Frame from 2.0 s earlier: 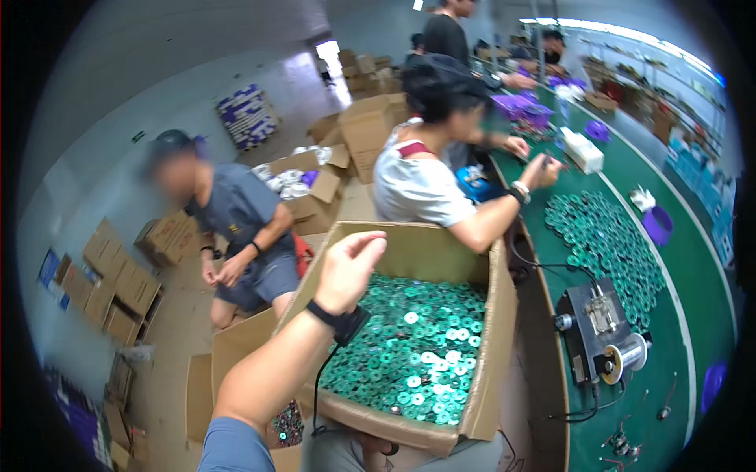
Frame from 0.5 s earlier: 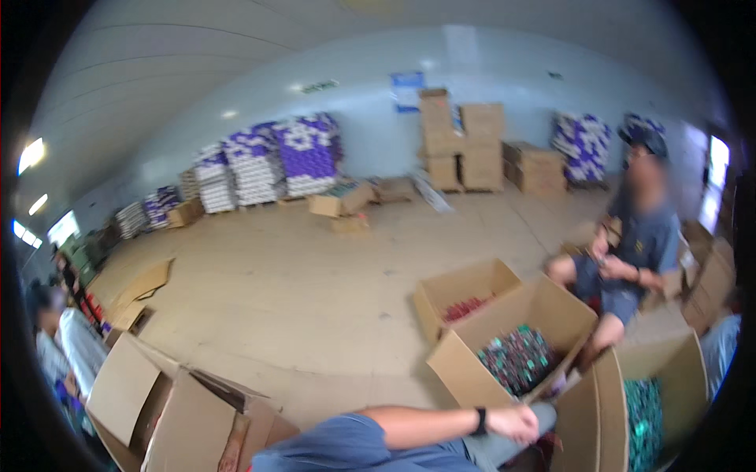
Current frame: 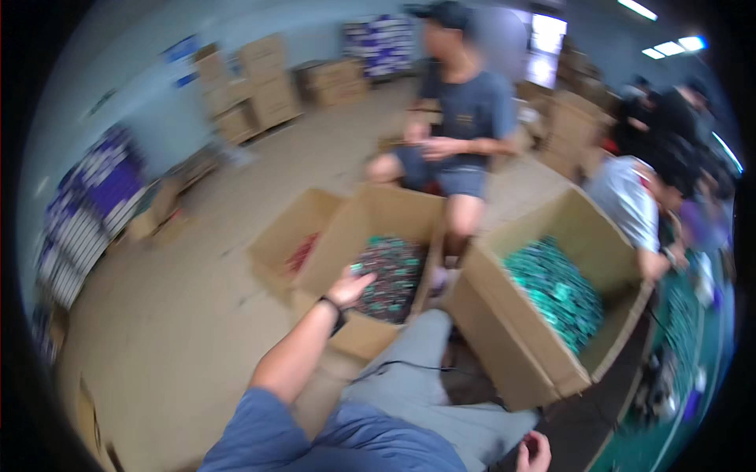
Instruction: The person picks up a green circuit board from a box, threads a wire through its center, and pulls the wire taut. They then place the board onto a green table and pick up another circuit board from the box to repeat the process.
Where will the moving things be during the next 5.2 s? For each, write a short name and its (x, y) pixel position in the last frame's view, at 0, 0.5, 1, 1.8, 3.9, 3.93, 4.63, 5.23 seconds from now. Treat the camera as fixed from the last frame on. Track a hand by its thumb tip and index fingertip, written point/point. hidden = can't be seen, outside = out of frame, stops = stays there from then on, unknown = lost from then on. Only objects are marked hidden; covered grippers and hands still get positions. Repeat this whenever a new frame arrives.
round green circuit board with wire: outside outside outside outside outside outside (640, 452) (581, 432)
left hand: (366, 277)/(357, 268) (399, 303)/(402, 296) (320, 286)/(321, 283) (443, 334)/(450, 332) (476, 392)/(486, 391) (475, 393)/(485, 392) (494, 410)/(502, 409) (494, 413)/(502, 410)
right hand: (522, 444)/(527, 432) (552, 471)/(561, 461) (550, 409)/(557, 394) outside unknown

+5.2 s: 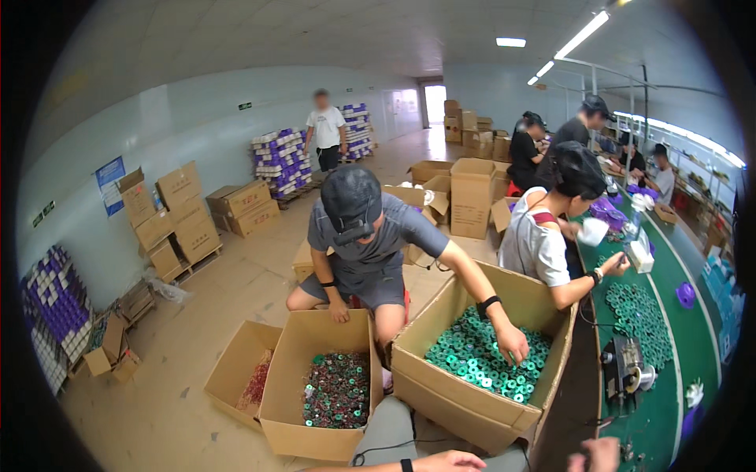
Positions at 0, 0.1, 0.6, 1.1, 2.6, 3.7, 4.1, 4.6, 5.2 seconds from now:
round green circuit board with wire: (574, 455) (555, 457) (448, 452) hidden hidden hidden hidden hidden hidden
left hand: (475, 470)/(484, 466) (482, 468)/(491, 464) (456, 458)/(467, 453) outside/(485, 469) outside/(494, 469) outside/(482, 469) (477, 471)/(481, 467) outside/(487, 471) (494, 471)/(498, 460)
right hand: (588, 454)/(594, 444) (525, 463)/(531, 451) (460, 464)/(459, 449) outside outside outside outside outside (505, 465)/outside

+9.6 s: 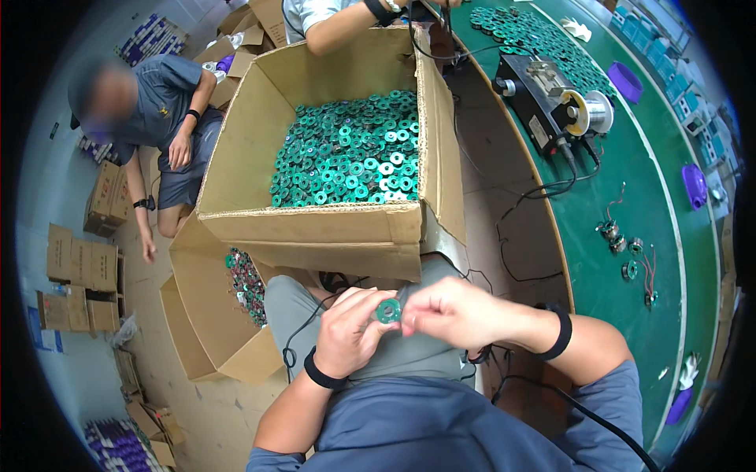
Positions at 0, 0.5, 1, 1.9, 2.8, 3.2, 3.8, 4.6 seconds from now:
right hand: (418, 321)/(413, 333) (426, 311)/(419, 322) (422, 310)/(414, 320) (427, 307)/(421, 316) (424, 317)/(420, 324) (424, 316)/(424, 323) (427, 316)/(423, 325) (430, 312)/(431, 321)

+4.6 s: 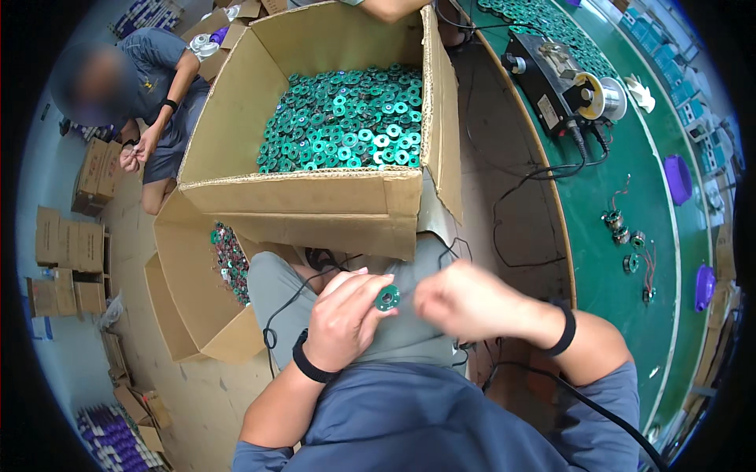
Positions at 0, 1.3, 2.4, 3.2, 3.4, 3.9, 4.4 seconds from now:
round green circuit board with wire: (387, 299) (195, 336) (219, 361) (321, 65) hidden hidden hidden
left hand: (396, 309)/(392, 280) (207, 344)/(198, 322) (228, 370)/(220, 350) (327, 66)/(317, 62) (321, 91)/(310, 88) (283, 29)/(280, 29) (186, 228)/(209, 163)
right hand: (427, 296)/(427, 305) (400, 310)/(400, 314) (253, 296)/(250, 268) (556, 228)/(553, 203) (560, 228)/(559, 208) (663, 233)/(665, 203) (654, 323)/(670, 302)

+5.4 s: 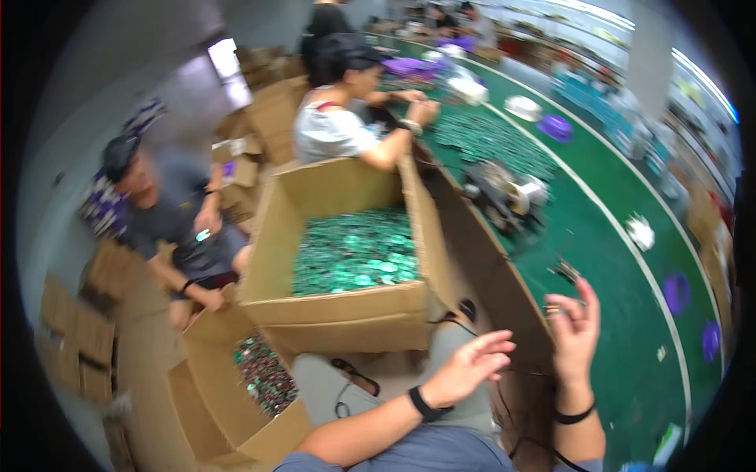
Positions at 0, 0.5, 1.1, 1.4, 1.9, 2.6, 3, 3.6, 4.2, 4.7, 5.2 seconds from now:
round green circuit board with wire: (588, 287) (588, 287) (588, 287) (580, 344) (443, 377) (427, 365) (425, 361) (425, 364) (404, 364) (401, 359) (414, 363)
wired circuit board with copper coils: (553, 309) (637, 229) (590, 292) stops
wired circuit board with metal stator: (599, 285) (604, 293) (583, 241) stops
left hand: (500, 359)/(506, 336) (475, 363)/(480, 345) (484, 374)/(491, 358) (493, 378)/(502, 355) (451, 388)/(452, 365) (434, 374)/(433, 353) (436, 370)/(433, 347) (437, 370)/(431, 348) (418, 366)/(417, 349) (412, 361)/(410, 345) (427, 363)/(422, 347)
right hand: (558, 313)/(578, 281) (643, 224)/(641, 211) (607, 315)/(618, 305) (582, 347)/(587, 353) (464, 377)/(466, 380) (455, 359)/(452, 362) (456, 356)/(454, 363) (453, 357)/(450, 366) (438, 360)/(439, 367) (437, 354)/(435, 363) (444, 358)/(444, 365)

